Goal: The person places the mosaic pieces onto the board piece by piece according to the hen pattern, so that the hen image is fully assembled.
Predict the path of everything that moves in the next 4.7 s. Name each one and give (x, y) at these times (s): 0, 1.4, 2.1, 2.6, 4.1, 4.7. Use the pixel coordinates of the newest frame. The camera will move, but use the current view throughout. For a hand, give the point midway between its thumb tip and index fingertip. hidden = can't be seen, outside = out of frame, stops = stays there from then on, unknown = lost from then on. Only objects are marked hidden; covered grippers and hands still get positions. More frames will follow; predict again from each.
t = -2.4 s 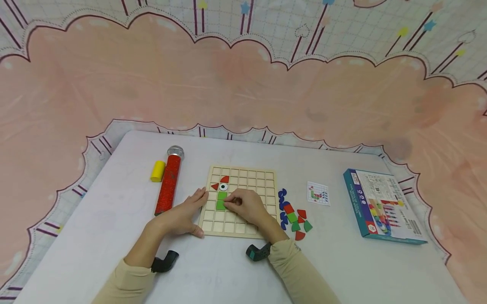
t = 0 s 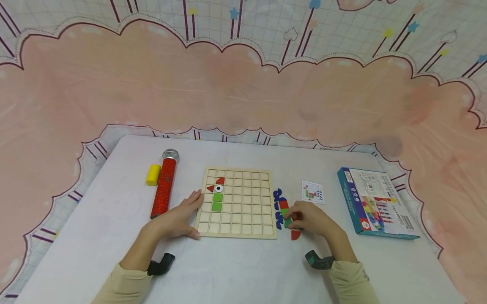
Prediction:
dark green quarter-circle tile: (288, 222) (239, 194) (221, 202) (215, 210) (215, 217) (216, 217)
right hand: (280, 224) (229, 192) (214, 203) (210, 210) (211, 216) (249, 194)

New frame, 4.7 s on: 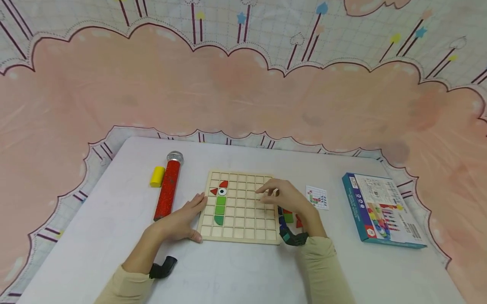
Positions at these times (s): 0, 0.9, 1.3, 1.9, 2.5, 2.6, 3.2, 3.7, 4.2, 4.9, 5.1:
wooden grid board: (240, 207) (240, 207) (240, 207) (244, 201) (247, 197) stops
light green square tile: (220, 210) (220, 210) (220, 210) (224, 206) (228, 200) stops
dark green quarter-circle tile: (219, 220) (219, 220) (219, 220) (224, 214) (228, 209) stops
light green square tile: (288, 218) (288, 218) (287, 214) (289, 209) (290, 202) stops
right hand: (253, 197) (282, 219) (283, 216) (284, 211) (287, 204) (287, 204) (286, 202) stops

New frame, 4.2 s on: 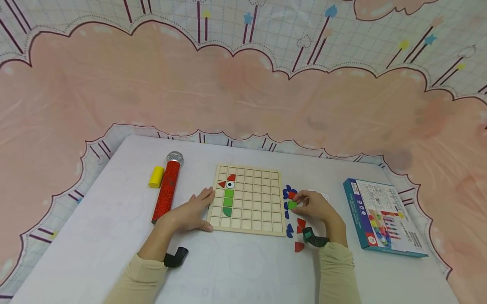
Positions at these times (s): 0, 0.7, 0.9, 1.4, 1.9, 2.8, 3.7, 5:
light green square tile: (292, 204) (291, 206) (292, 205) (283, 197) (259, 198) (236, 211) stops
right hand: (288, 207) (287, 206) (288, 203) (280, 195) (257, 196) (233, 208) (232, 211) (299, 235)

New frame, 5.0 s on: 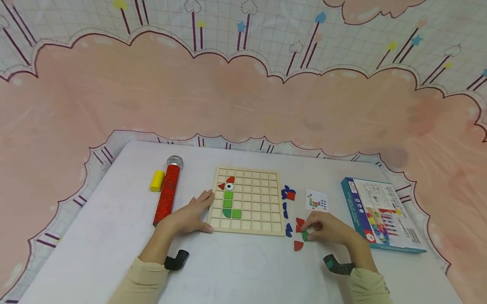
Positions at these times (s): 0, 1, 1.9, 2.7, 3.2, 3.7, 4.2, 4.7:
dark green quarter-circle tile: (305, 235) (302, 229) (270, 215) (245, 212) stops
right hand: (298, 234) (295, 230) (262, 217) (238, 211) (239, 212) (238, 211) (253, 206) (286, 222)

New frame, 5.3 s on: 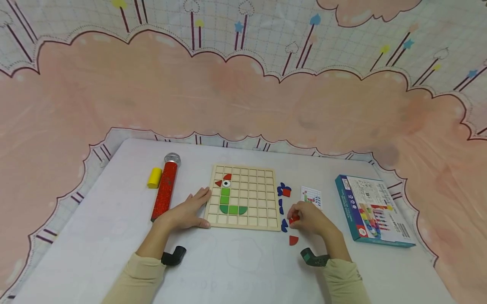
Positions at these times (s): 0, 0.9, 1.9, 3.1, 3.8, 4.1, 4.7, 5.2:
red triangle tile: (292, 220) (275, 215) (232, 217) (232, 220) stops
red quarter-circle tile: (293, 240) (293, 240) (293, 240) (293, 240) hidden hidden (289, 223) (288, 216)
right hand: (283, 222) (269, 213) (227, 216) (226, 220) (271, 206) (279, 213) (283, 205) (283, 215)

